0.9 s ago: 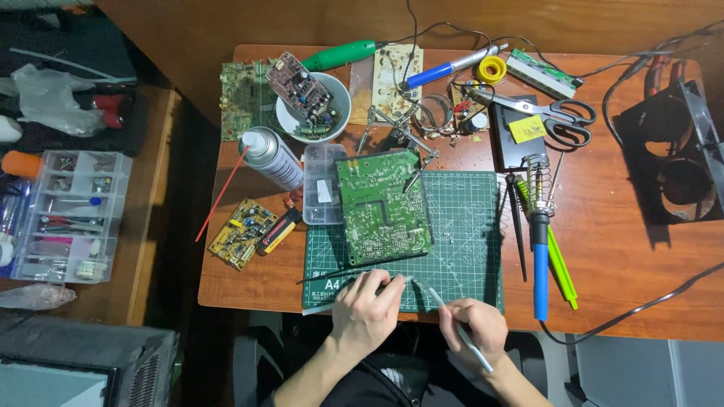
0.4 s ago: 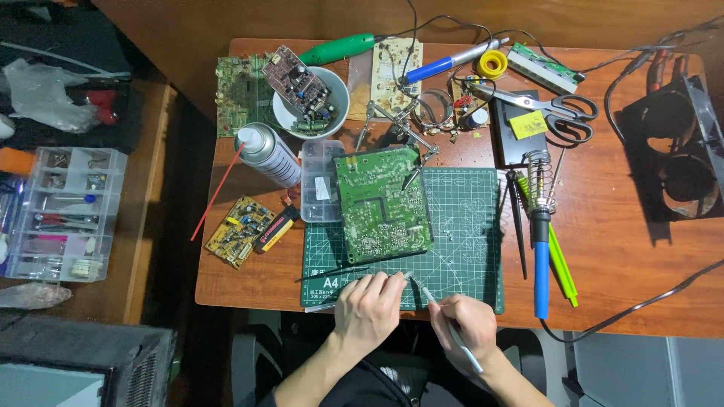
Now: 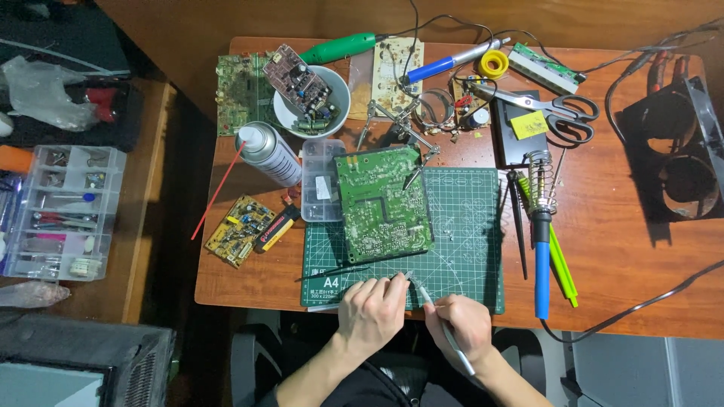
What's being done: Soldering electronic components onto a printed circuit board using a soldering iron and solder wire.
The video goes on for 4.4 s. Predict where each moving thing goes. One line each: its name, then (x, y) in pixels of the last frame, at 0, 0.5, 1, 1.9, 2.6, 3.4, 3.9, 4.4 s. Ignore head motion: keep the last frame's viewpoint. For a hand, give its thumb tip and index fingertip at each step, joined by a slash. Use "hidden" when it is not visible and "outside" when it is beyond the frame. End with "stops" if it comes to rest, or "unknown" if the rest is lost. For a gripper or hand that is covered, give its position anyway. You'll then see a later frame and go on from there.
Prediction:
left hand: (406, 281)/(401, 283) (405, 282)/(401, 283) (407, 282)/(403, 281) (407, 280)/(401, 282) (407, 281)/(401, 277) (407, 282)/(403, 280) (397, 284)/(395, 266) (402, 279)/(401, 278)
right hand: (429, 304)/(440, 321) (424, 308)/(437, 320) (423, 298)/(437, 313) (428, 306)/(439, 319) (427, 304)/(438, 319) (423, 294)/(439, 313) (420, 301)/(430, 306) (425, 302)/(433, 313)

